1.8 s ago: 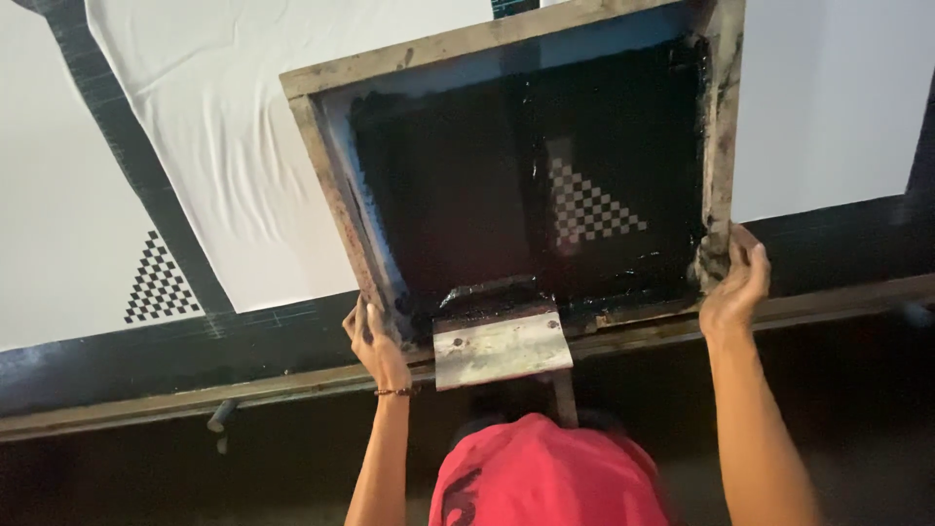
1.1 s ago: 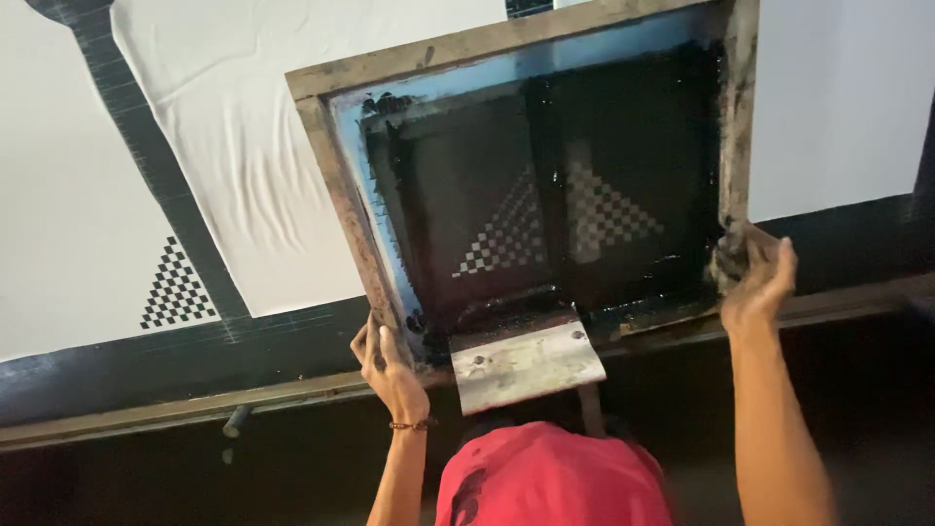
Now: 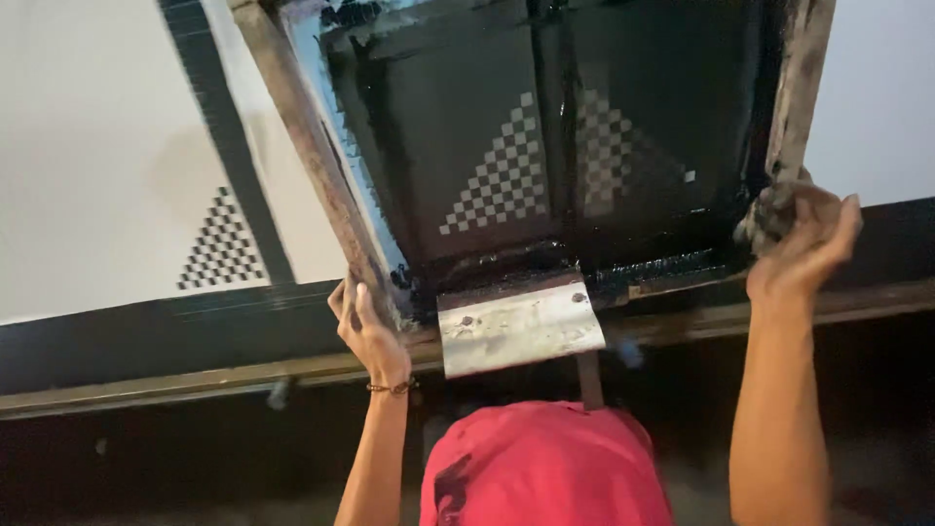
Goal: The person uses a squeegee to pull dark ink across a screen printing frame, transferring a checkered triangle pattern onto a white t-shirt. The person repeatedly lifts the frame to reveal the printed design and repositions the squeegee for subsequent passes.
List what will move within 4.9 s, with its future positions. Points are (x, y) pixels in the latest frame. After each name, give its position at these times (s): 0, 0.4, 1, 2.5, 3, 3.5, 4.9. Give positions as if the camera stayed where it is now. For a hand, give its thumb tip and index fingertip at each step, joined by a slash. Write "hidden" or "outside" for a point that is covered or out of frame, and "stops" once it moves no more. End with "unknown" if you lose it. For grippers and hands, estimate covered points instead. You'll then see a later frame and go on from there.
metal-handled squeegee: (519, 326) (518, 322) (521, 320) (520, 324) (519, 324) (513, 323) (535, 266)
left hand: (358, 290)/(352, 270) (355, 289)/(351, 268) (355, 293)/(351, 270) (341, 264)/(341, 242) (352, 269)/(341, 251) (460, 378)/(462, 344) (485, 292)/(471, 278)
right hand: (853, 202)/(797, 191) (860, 197)/(802, 190) (857, 197)/(805, 188) (870, 142)/(820, 137) (826, 156)/(809, 142) (576, 354)/(572, 322) (591, 246)/(616, 250)

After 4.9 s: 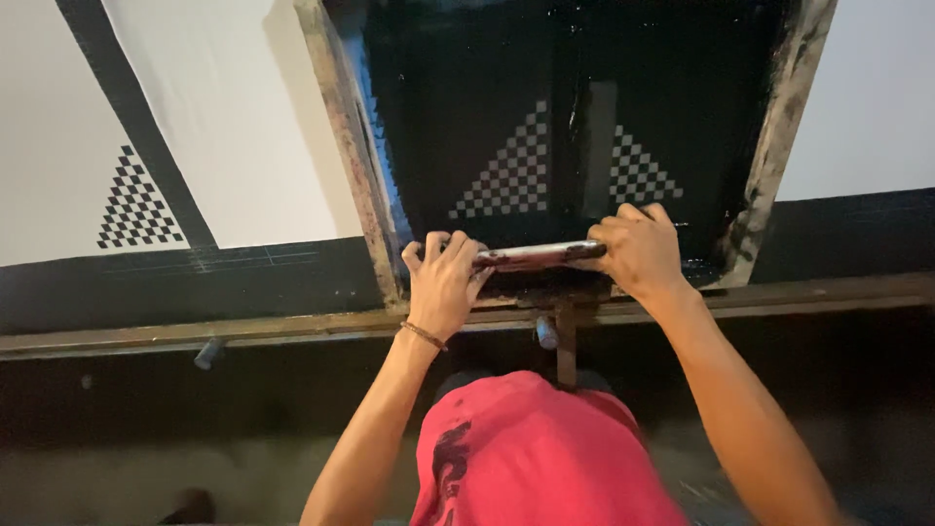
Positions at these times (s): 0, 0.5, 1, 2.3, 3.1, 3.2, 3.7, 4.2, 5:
metal-handled squeegee: (535, 257) (527, 254) (508, 165) (511, 78) (510, 257) (505, 209) (502, 190) (508, 249) (504, 204)
left hand: (487, 274)/(477, 260) (477, 269)/(468, 250) (439, 185)/(437, 162) (409, 112)/(436, 77) (430, 272)/(451, 258) (417, 229)/(443, 215) (420, 220)/(441, 201) (433, 274)/(445, 261) (423, 233)/(444, 215)
right hand: (587, 244)/(608, 250) (561, 262)/(581, 243) (561, 185)/(588, 168) (586, 37)/(593, 58) (567, 251)/(579, 248) (573, 188)/(585, 204) (565, 178)/(574, 187) (572, 227)/(580, 240) (564, 189)/(578, 202)

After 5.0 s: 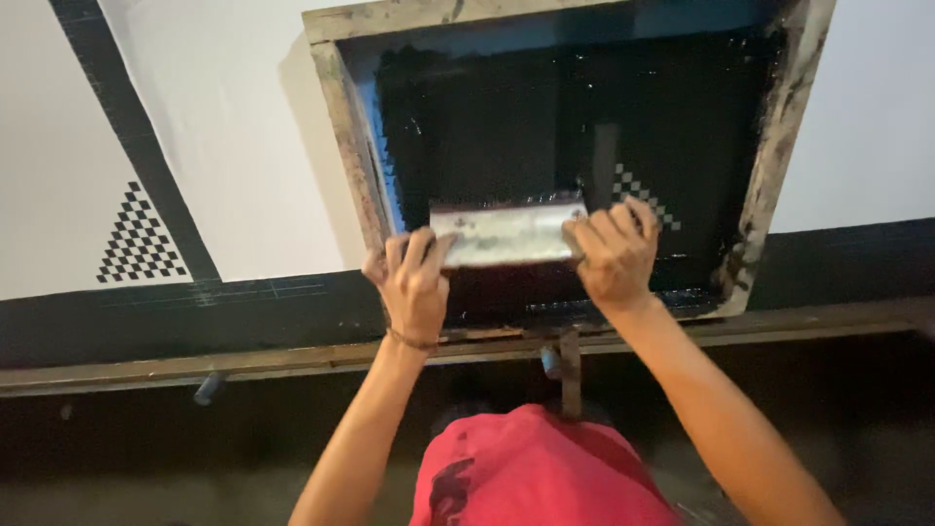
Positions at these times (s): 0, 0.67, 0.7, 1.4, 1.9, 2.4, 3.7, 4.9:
metal-handled squeegee: (508, 234) (511, 298) (512, 300) (520, 331) (523, 341) (527, 338) (534, 333) (536, 338)
left hand: (429, 263)/(450, 245) (437, 326)/(451, 308) (438, 332)/(452, 314) (457, 355)/(467, 337) (477, 379)/(462, 329) (381, 282)/(372, 267) (379, 290)/(368, 269) (387, 292)/(380, 272)
right hand: (566, 220)/(580, 232) (573, 290)/(575, 292) (576, 295)/(576, 297) (575, 328)/(580, 327) (567, 362)/(585, 327) (795, 253)/(776, 232) (812, 254)/(767, 237) (826, 263)/(786, 250)

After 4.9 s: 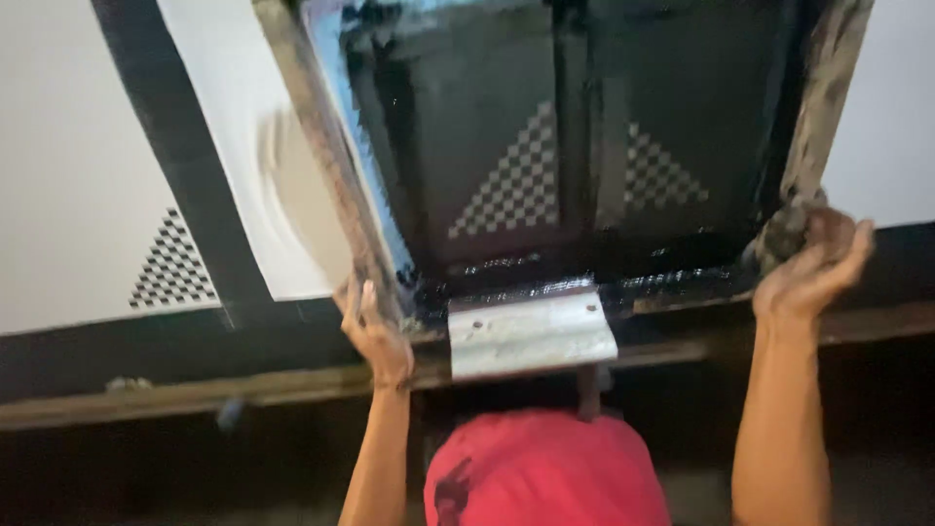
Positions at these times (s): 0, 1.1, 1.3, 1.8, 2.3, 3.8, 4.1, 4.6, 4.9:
metal-handled squeegee: (530, 333) (534, 331) (531, 334) (531, 337) (536, 336) (522, 312) (491, 282) (479, 279) (479, 289)
left hand: (364, 289)/(358, 268) (357, 292)/(348, 266) (358, 292)/(350, 265) (352, 274)/(345, 252) (344, 248)/(339, 224) (459, 339)/(465, 316) (442, 306)/(427, 289) (423, 308)/(410, 293) (427, 313)/(411, 297)
right hand: (865, 232)/(815, 219) (862, 226)/(814, 210) (858, 222)/(806, 214) (829, 207)/(802, 204) (869, 181)/(819, 176) (569, 328)/(582, 297) (540, 275)/(567, 261) (539, 269)/(553, 262) (519, 292)/(547, 273)

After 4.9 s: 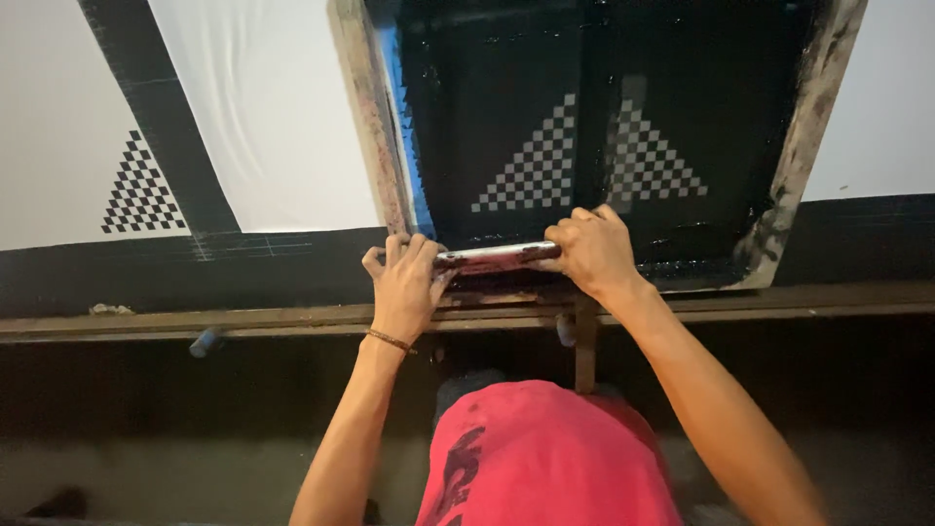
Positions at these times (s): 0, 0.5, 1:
metal-handled squeegee: (498, 259) (497, 240) (528, 125)
left hand: (449, 277)/(437, 261) (447, 254)/(440, 232) (449, 164)/(468, 123)
right hand: (534, 264)/(560, 249) (532, 244)/(558, 237) (601, 99)/(609, 114)

